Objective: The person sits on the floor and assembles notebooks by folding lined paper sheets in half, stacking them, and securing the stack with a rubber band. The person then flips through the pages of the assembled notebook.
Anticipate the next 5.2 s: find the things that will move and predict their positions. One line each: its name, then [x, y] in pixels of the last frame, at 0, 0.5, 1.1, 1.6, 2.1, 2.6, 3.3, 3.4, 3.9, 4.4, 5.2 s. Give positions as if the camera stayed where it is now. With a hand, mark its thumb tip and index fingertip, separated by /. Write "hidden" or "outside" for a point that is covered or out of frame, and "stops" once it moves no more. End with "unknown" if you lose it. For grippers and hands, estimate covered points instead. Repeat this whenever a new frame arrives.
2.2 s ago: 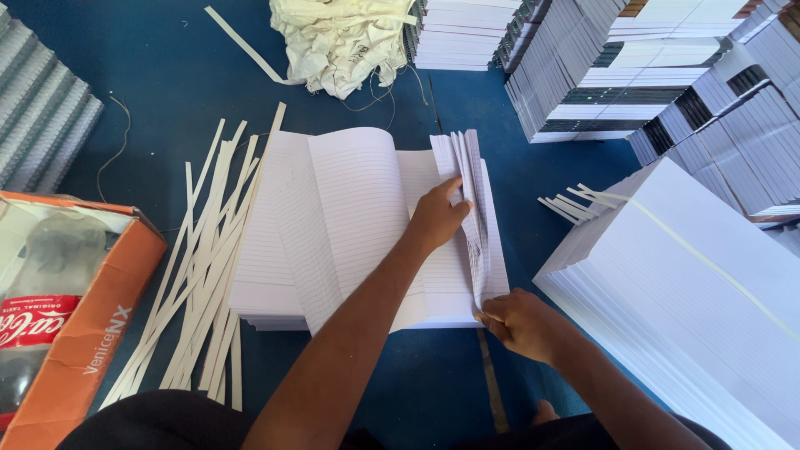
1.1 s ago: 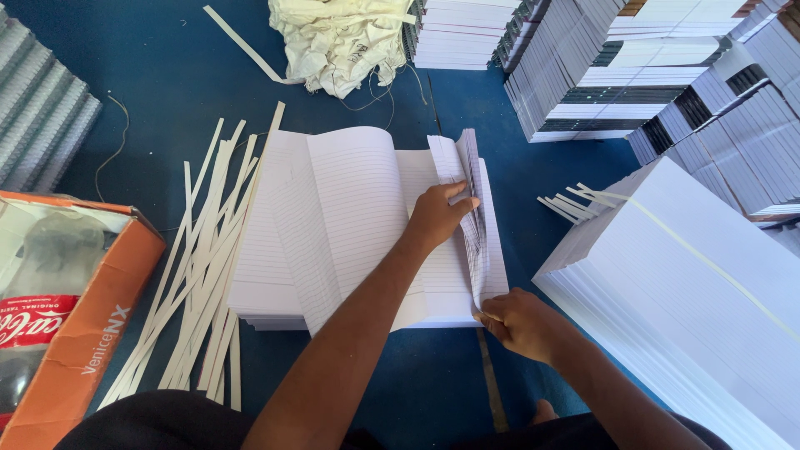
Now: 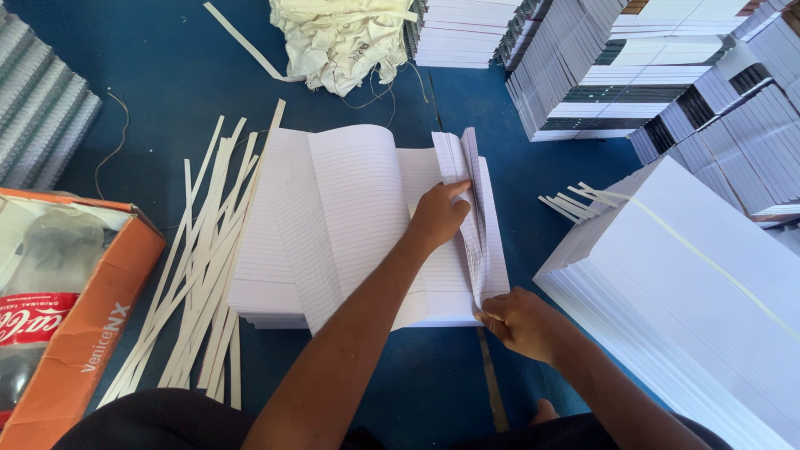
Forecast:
left hand: [463, 204]/[469, 183] [482, 200]/[468, 185] [475, 203]/[469, 187] [474, 201]/[470, 184] [468, 199]/[469, 177] [481, 203]/[466, 180] [472, 206]/[467, 182] [470, 206]/[465, 182] [466, 209]/[463, 182] [468, 206]/[461, 180] [467, 202]/[464, 180]
right hand: [485, 322]/[485, 325] [486, 323]/[487, 327] [485, 324]/[487, 327] [483, 322]/[486, 324] [484, 322]/[482, 323] [484, 323]/[485, 325] [486, 324]/[483, 326] [485, 324]/[482, 327] [471, 324]/[506, 323] [467, 305]/[496, 303] [473, 307]/[511, 281]

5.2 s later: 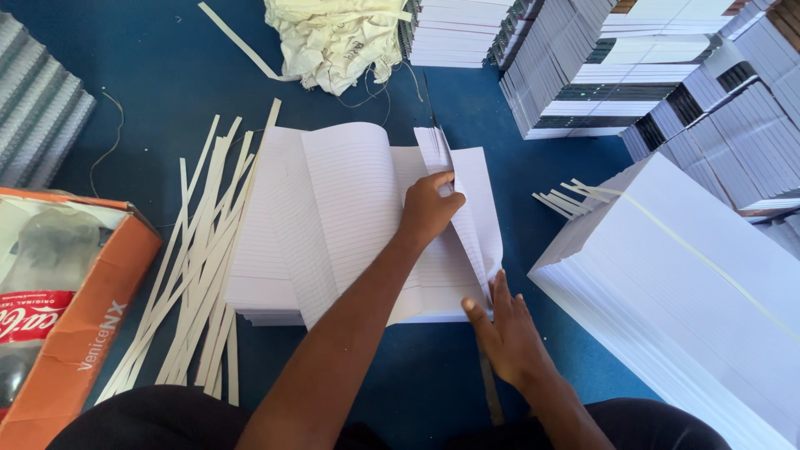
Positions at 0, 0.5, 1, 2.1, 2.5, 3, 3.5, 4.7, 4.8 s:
left hand: [461, 196]/[458, 174] [459, 197]/[458, 176] [457, 193]/[459, 183] [418, 202]/[431, 175] [374, 246]/[311, 214] [388, 252]/[341, 218] [386, 250]/[341, 212] [325, 218]/[295, 213] [327, 219]/[295, 213]
right hand: [467, 298]/[505, 273] [493, 263]/[500, 261] [482, 276]/[498, 289] [495, 263]/[491, 248] [493, 261]/[483, 246] [479, 263]/[469, 246] [391, 297]/[402, 269] [435, 303]/[457, 255] [447, 293]/[477, 254]

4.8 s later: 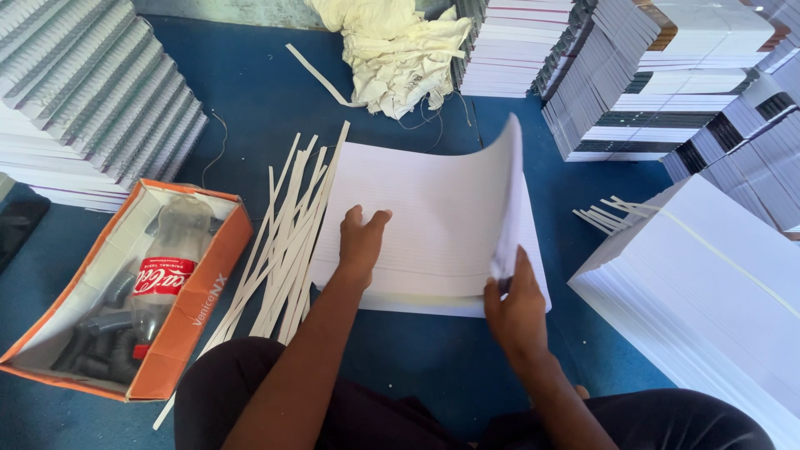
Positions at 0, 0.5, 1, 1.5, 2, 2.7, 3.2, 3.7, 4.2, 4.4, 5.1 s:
left hand: [389, 212]/[359, 210] [388, 216]/[360, 211] [412, 223]/[414, 216] [484, 284]/[501, 308] [391, 271]/[396, 271] [325, 242]/[322, 253] [329, 264]/[326, 261] [332, 239]/[331, 252] [340, 223]/[336, 238] [349, 229]/[336, 228] [343, 214]/[338, 216]
right hand: [492, 282]/[520, 249] [523, 269]/[538, 262] [538, 270]/[539, 276] [547, 257]/[541, 262] [550, 259]/[544, 271] [537, 261]/[535, 278] [534, 273]/[530, 282] [534, 269]/[539, 272] [541, 235]/[534, 253] [528, 230]/[535, 245] [528, 221]/[536, 230]

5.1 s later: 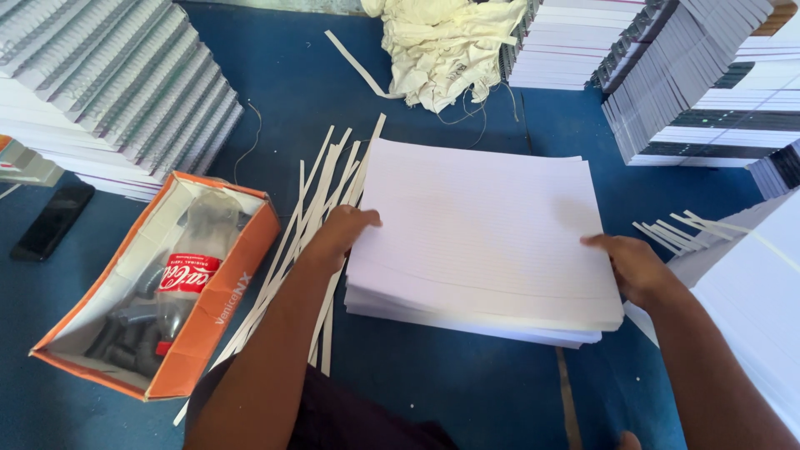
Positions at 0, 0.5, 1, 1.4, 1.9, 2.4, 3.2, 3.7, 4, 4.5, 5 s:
sheaf of white lined paper sheets: [481, 231] [478, 233] [481, 230] [487, 226] [509, 154] [510, 160] [516, 172] [513, 168] stops
left hand: [380, 221]/[373, 220] [396, 201]/[378, 212] [382, 206]/[368, 196] [386, 194]/[379, 183] [386, 167]/[380, 147] [389, 181]/[370, 155] [382, 179]/[368, 161] [389, 177]/[362, 149] [385, 173]/[343, 140] [386, 175]/[366, 156] [386, 178]/[367, 165]
right hand: [584, 238]/[591, 247] [571, 210]/[578, 233] [570, 223]/[578, 230] [578, 214]/[591, 216] [618, 199]/[629, 183] [621, 209]/[642, 182] [632, 210]/[644, 195] [621, 212]/[638, 190] [622, 213]/[632, 199] [620, 212]/[636, 199] [624, 212]/[639, 191]

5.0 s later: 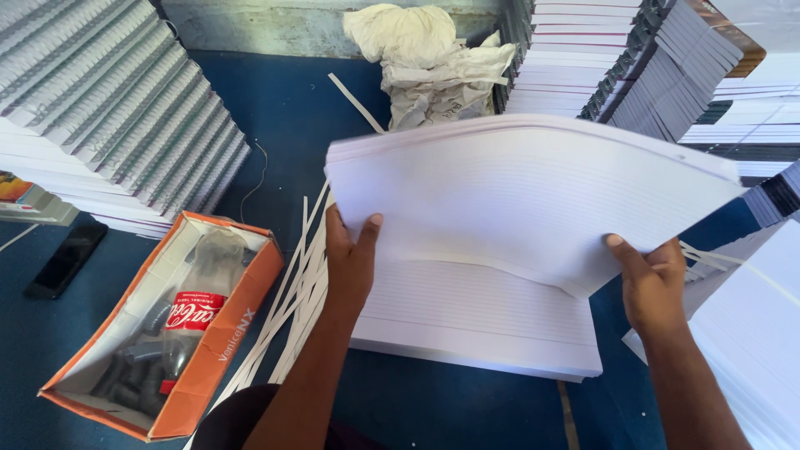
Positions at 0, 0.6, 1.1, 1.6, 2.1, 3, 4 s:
sheaf of white lined paper sheets: [501, 200] [500, 198] [503, 185] [499, 194] [498, 216] [475, 281] [475, 281]
left hand: [380, 215]/[363, 201] [383, 216]/[358, 189] [376, 210]/[361, 195] [382, 214]/[359, 194] [378, 207]/[363, 199] [383, 262]/[359, 260] [382, 259]/[371, 266]
right hand: [613, 243]/[627, 222] [600, 242]/[612, 229] [613, 239]/[621, 232] [599, 245]/[611, 231] [608, 238]/[612, 228] [563, 276]/[576, 277] [561, 276]/[577, 279]

